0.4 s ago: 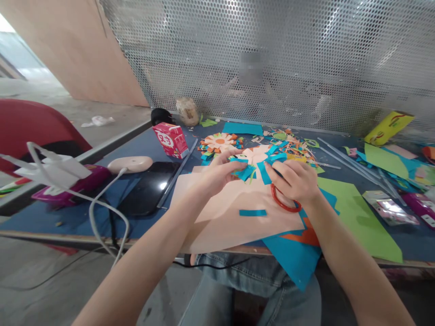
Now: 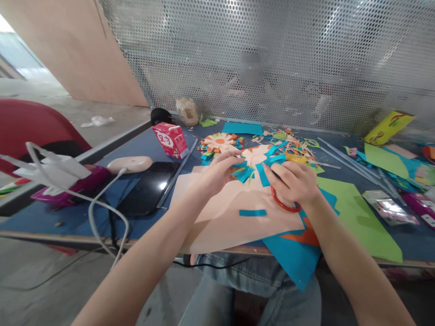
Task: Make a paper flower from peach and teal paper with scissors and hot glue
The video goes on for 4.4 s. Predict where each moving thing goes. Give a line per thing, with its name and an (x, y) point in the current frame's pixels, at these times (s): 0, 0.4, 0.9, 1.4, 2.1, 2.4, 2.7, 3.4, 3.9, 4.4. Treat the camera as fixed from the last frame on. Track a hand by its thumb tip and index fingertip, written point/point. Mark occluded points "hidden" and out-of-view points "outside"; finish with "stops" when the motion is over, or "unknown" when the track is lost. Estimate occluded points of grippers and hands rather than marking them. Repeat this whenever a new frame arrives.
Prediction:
peach and teal paper flower with orange center: (256, 160) (255, 160) (256, 161) (265, 156) (255, 167) (254, 167) (254, 168) (255, 168) (261, 162) (249, 174)
left hand: (245, 160)/(243, 153) (245, 158)/(243, 153) (246, 163)/(243, 154) (228, 143)/(231, 147) (238, 148)/(236, 155) (246, 155)/(238, 149) (246, 156)/(238, 151) (245, 153)/(238, 150) (239, 152)/(232, 146) (243, 155)/(236, 154)
right hand: (271, 174)/(262, 175) (271, 176)/(262, 175) (271, 176)/(260, 175) (275, 153)/(280, 159) (265, 163)/(272, 168) (265, 163)/(272, 169) (265, 163)/(271, 169) (266, 163)/(272, 169) (271, 160)/(277, 166) (262, 169)/(263, 170)

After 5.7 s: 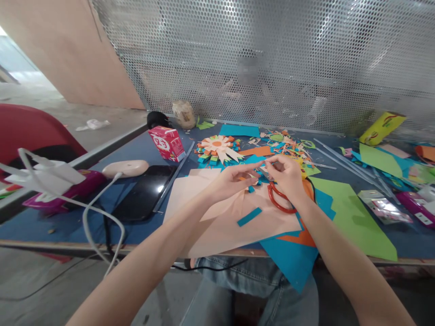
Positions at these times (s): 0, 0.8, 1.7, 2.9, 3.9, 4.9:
left hand: (257, 181)/(266, 165) (251, 171)/(255, 159) (254, 175)/(257, 153) (225, 154)/(222, 165) (236, 174)/(227, 167) (237, 154)/(232, 148)
right hand: (265, 165)/(266, 168) (260, 167)/(258, 168) (266, 164)/(264, 165) (305, 146)/(307, 156) (280, 161)/(280, 159) (255, 177)/(258, 170)

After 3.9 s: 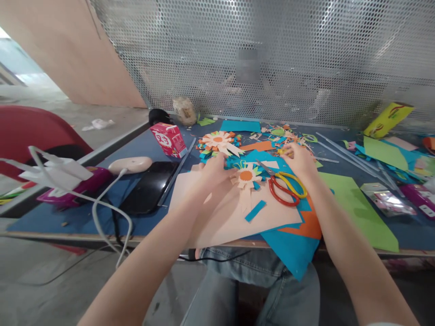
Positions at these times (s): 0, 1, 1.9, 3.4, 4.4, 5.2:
peach and teal paper flower with orange center: (246, 176) (243, 171) (258, 159) (266, 153) stops
teal paper strip: (256, 211) (256, 211) (256, 211) (264, 204) (264, 209) (230, 157)
left hand: (237, 169)/(228, 163) (237, 149)/(231, 143) (243, 158)/(235, 156) (259, 194)/(263, 198) (262, 210)/(269, 213) (240, 155)/(243, 152)
right hand: (280, 156)/(280, 153) (255, 171)/(258, 165) (262, 159)/(268, 157) (271, 154)/(276, 154) stops

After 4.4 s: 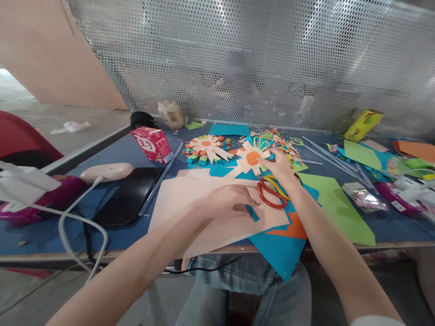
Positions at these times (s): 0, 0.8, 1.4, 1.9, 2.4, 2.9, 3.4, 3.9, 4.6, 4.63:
peach and teal paper flower with orange center: (253, 158) (253, 156) (245, 164) (245, 163) (241, 170) (239, 166) stops
teal paper strip: (251, 212) (218, 162) (218, 156) (222, 155) (213, 149) stops
yellow hot glue gun: (284, 162) (284, 162) (284, 162) (284, 162) (284, 162) (282, 158) (287, 147) (258, 143) stops
left hand: (251, 213)/(258, 216) (228, 158)/(231, 156) (229, 157)/(228, 156) (233, 159)/(227, 160) (218, 150)/(216, 151) (222, 153)/(221, 153) (222, 153)/(222, 153) (219, 153)/(216, 157) stops
right hand: (258, 158)/(263, 158) (257, 158)/(262, 156) (250, 164)/(257, 161) (250, 165)/(255, 161) (250, 163)/(253, 158) (277, 163)/(294, 157) (290, 156)/(298, 148) (260, 158)/(274, 140) (262, 160)/(266, 147) (263, 160)/(266, 147)

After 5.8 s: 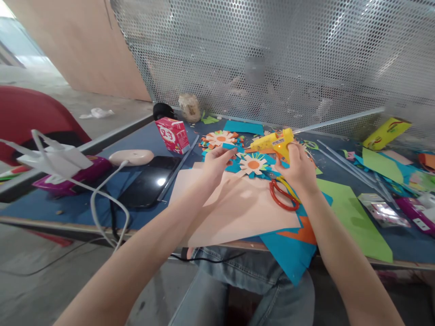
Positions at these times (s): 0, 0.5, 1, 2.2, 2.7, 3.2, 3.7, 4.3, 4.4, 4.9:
yellow hot glue gun: (275, 143) (289, 155) (301, 164) stops
left hand: (237, 149)/(234, 155) (239, 148)/(233, 151) (239, 149)/(233, 152) (233, 148)/(230, 148) (233, 148)/(231, 148) (244, 153)/(242, 154) (245, 153)/(241, 156) (246, 151)/(241, 153) (246, 151)/(242, 154) (248, 151)/(244, 156)

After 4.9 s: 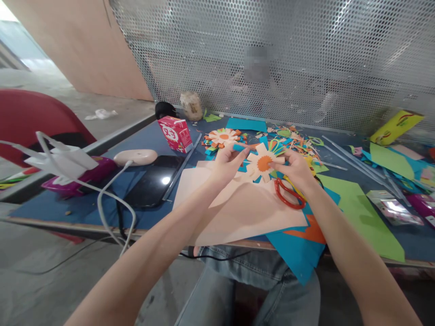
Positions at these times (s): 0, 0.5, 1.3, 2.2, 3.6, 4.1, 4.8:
teal paper strip: (241, 149) (243, 150) (242, 152) (251, 179) (240, 142) (238, 143) (254, 180)
left hand: (252, 149)/(248, 154) (258, 158)/(253, 151) (260, 162)/(254, 154) (259, 171)/(263, 165) (253, 154)/(240, 148) (252, 150)/(239, 148) (234, 137)/(248, 161)
right hand: (267, 164)/(272, 159) (267, 164)/(274, 160) (267, 163)/(269, 158) (275, 163)/(278, 164) (266, 165)/(269, 161) (267, 164)/(270, 163) (281, 160)/(280, 161)

